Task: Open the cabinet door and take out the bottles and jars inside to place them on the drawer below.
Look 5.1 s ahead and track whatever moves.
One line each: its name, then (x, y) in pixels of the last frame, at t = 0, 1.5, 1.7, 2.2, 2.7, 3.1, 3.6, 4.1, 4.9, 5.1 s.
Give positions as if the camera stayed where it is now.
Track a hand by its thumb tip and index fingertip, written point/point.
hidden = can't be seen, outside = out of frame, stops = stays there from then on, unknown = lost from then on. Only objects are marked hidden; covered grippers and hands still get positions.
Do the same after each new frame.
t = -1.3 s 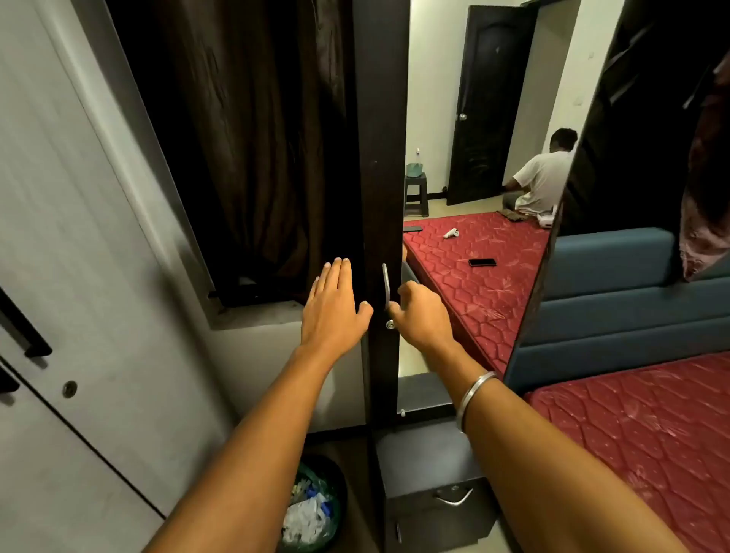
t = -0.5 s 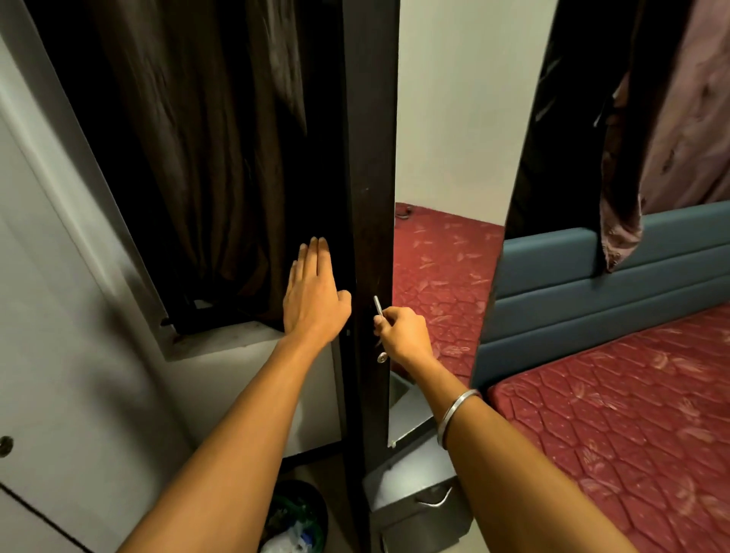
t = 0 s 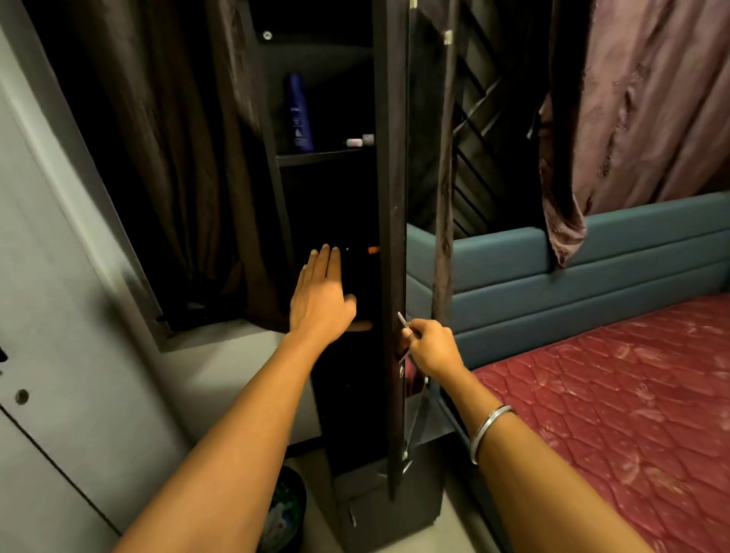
dark mirrored cabinet door: (417, 217) (484, 171) stops
blue Nivea lotion bottle: (298, 114) (298, 114) (298, 114) (298, 114) (296, 103) (308, 111) (305, 109) (308, 110) (313, 113) (315, 113)
nail polish with pale pink cap: (352, 143) (352, 143) (352, 143) (352, 143) (352, 143) (352, 143) (347, 132) (342, 119) (332, 121) (337, 126)
left hand: (351, 297)/(338, 247) (391, 268)/(387, 222) (364, 230)/(353, 185) (326, 140)/(304, 110) (312, 110)/(277, 90) (320, 119)/(295, 115) (320, 122)/(299, 122) (312, 103)/(301, 118) (338, 118)/(310, 118) (327, 123)/(309, 120)
right hand: (413, 332)/(414, 346) (464, 259)/(466, 262) (413, 228)/(416, 223) (358, 157)/(363, 148) (345, 123)/(350, 116) (351, 125)/(354, 120) (339, 138)/(349, 131) (339, 120)/(348, 128) (329, 128)/(324, 125) (330, 130)/(330, 130)

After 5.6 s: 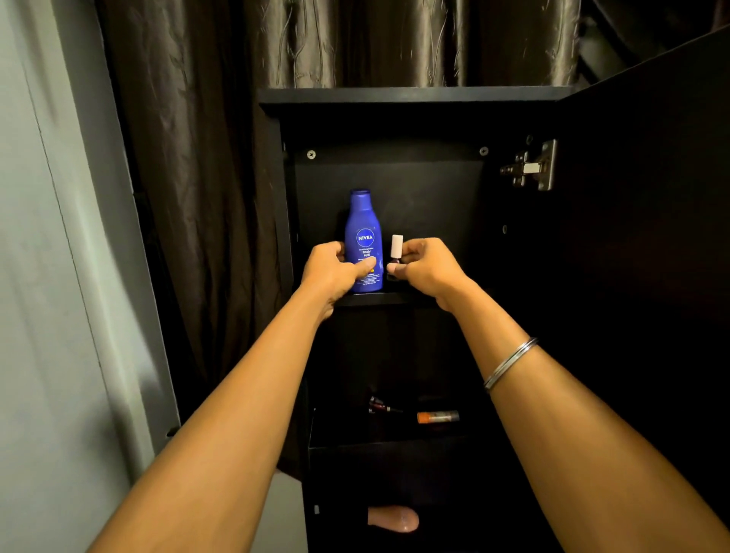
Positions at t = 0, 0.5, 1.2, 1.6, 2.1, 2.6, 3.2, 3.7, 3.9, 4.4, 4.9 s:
blue Nivea lotion bottle: (364, 242) (335, 295) (332, 517) outside outside outside stops
nail polish with pale pink cap: (396, 255) (388, 310) (382, 534) outside outside outside stops
light blue nail polish with black cap: (430, 274) (430, 274) (430, 274) (430, 274) (430, 274) (430, 274) (430, 274) (430, 274) (430, 274) (416, 279) (385, 440)
left hand: (375, 264)/(353, 251) (345, 327)/(332, 301) outside/(328, 519) outside outside outside (305, 552)/(316, 525) (332, 385)/(341, 357) (359, 324)/(365, 299) (365, 311)/(369, 293) (378, 448)/(383, 429)
right hand: (385, 265)/(392, 258) (377, 323)/(386, 311) outside/(384, 532) outside outside outside outside/(372, 539) (383, 380)/(390, 362) (416, 302)/(425, 281) (414, 277)/(427, 281) (389, 431)/(399, 428)

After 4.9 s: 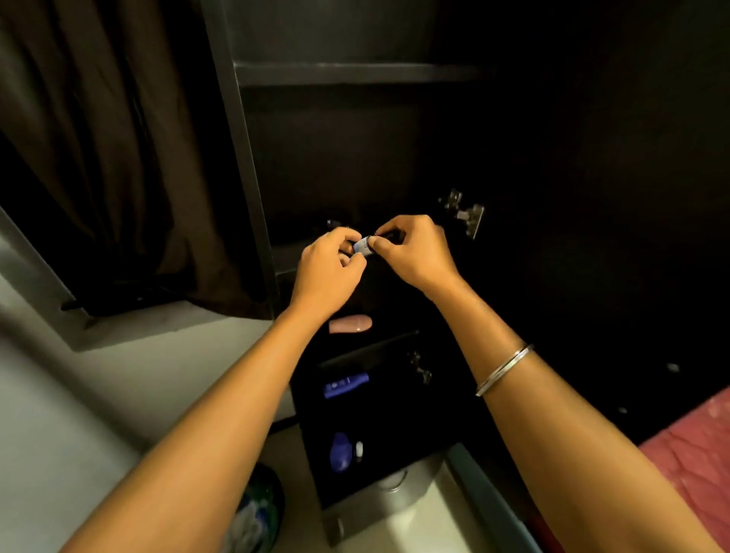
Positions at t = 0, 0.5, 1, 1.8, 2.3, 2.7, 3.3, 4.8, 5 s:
light blue nail polish with black cap: (366, 245) (376, 392) (374, 416) (371, 446) stops
dark red nail polish: (333, 226) (333, 226) (333, 226) (333, 226) (339, 221) (345, 217) (354, 210) hidden hidden
orange-capped lip balm stick: (396, 228) (396, 228) (396, 228) (396, 228) (396, 228) (393, 228) (390, 204) (392, 427) (392, 432)
left hand: (360, 254)/(362, 236) (348, 383)/(350, 374) (335, 397)/(337, 386) (340, 315)/(344, 299) (340, 220)/(344, 202) (345, 221)/(353, 202) (353, 208)/(354, 205) (379, 418)/(374, 417) (378, 429)/(373, 422)
right hand: (370, 235)/(377, 233) (376, 392)/(379, 389) (371, 440)/(369, 440) (370, 338)/(370, 331) (388, 215)/(389, 199) (410, 224)/(402, 206) (389, 215)/(389, 215) (393, 428)/(394, 432) (392, 432)/(394, 438)

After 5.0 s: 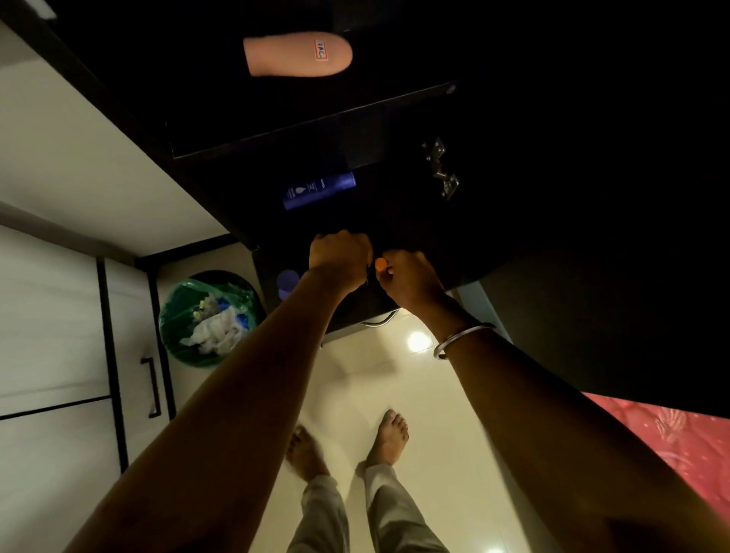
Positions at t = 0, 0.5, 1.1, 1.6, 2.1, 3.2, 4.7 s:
peach bottle with black cap: (297, 55) (297, 55) (297, 55) (279, 56) (309, 51) (402, 251) hidden
slim blue lotion bottle: (319, 190) (319, 190) (319, 190) (319, 190) (319, 190) (319, 190) (298, 216)
left hand: (360, 263)/(354, 252) (361, 263)/(362, 248) (316, 174)/(320, 150) (240, 85)/(226, 59) (261, 116)/(261, 97) (324, 227)/(319, 238) (283, 221)/(286, 210)
right hand: (381, 268)/(383, 275) (386, 269)/(382, 254) (384, 174)/(372, 155) (288, 72)/(296, 36) (292, 94)/(322, 50) (409, 248)/(408, 246) (321, 221)/(311, 196)

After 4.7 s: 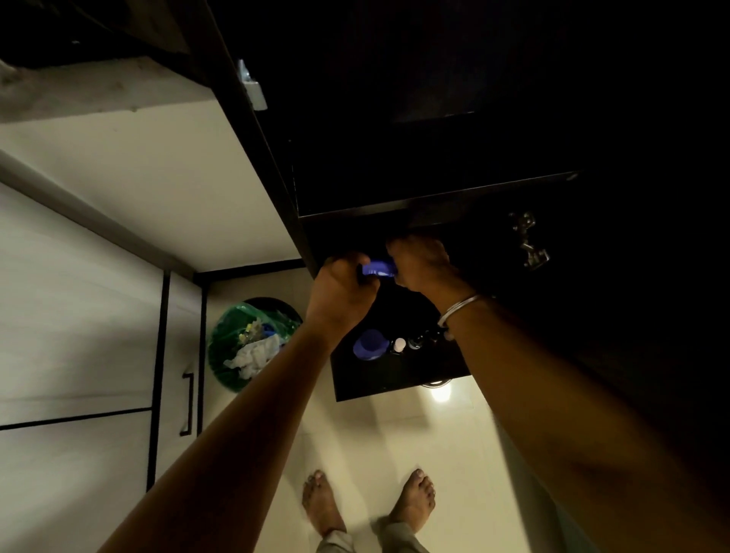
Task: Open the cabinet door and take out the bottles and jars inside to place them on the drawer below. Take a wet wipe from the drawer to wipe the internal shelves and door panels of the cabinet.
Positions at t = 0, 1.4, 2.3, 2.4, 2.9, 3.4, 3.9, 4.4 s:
slim blue lotion bottle: (379, 269) (402, 316) (393, 312) stops
dark drawer with curved metal handle: (435, 383) (435, 383) (435, 383) (435, 383) (435, 383) (435, 383) (435, 383) (429, 368)
left hand: (368, 275)/(371, 264) (349, 310)/(369, 301) (367, 340)/(357, 298) (369, 361)/(357, 314) (378, 488)/(372, 440) (431, 499)/(426, 471) (439, 442)/(430, 414) (415, 391)/(415, 393)
right hand: (397, 275)/(389, 249) (410, 335)/(389, 304) (437, 324)/(450, 268) (445, 338)/(459, 279) (498, 450)/(510, 393) (492, 468)/(493, 433) (461, 427)/(447, 394) (447, 373)/(446, 375)

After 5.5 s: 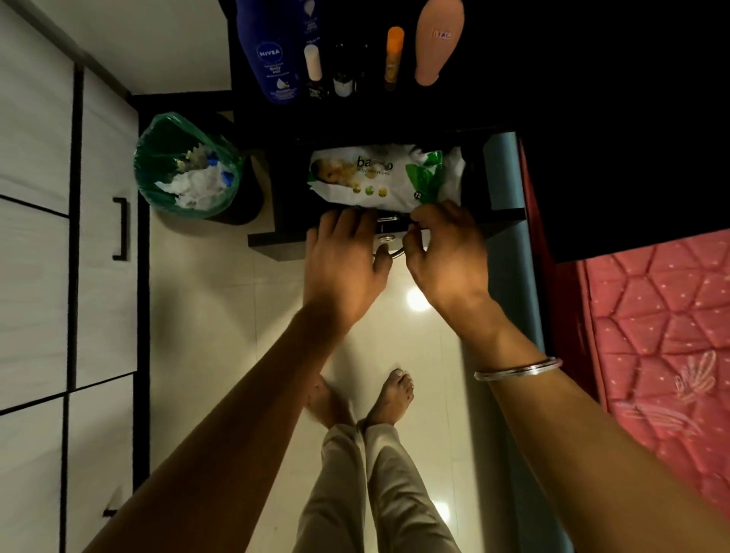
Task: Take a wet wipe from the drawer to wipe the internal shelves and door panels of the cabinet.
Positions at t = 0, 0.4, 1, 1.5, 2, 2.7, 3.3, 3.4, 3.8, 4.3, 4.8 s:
dark drawer with curved metal handle: (389, 230) (390, 245) (387, 262) (387, 262) (387, 262) (387, 262) (387, 262) (387, 262) (387, 262) (386, 235) (382, 180)
white and green wet wipe pack: (386, 178) (385, 189) (383, 199) (382, 202) (376, 198) (382, 209) (371, 209) (373, 184) stops
white wet wipe: hidden hidden hidden hidden hidden (398, 174) (406, 176) (397, 184) (401, 204) (420, 191) (408, 134)
left hand: (378, 249)/(368, 218) (374, 245)/(372, 228) (354, 220)/(354, 224) (359, 229)/(359, 213) (358, 228)/(353, 213) (388, 205)/(382, 191) (394, 189)/(393, 190) (393, 187)/(389, 189) (381, 222)/(377, 202) (368, 239)/(349, 170) (364, 181)/(341, 95)
right hand: (411, 230)/(413, 233) (411, 217)/(406, 218) (386, 192)/(385, 189) (386, 201)/(388, 206) (416, 181)/(411, 175) (400, 151)/(395, 154) (425, 144)/(407, 141) (413, 156)/(404, 150) (398, 208)/(398, 186) (406, 193)/(413, 181) (423, 169)/(416, 132)

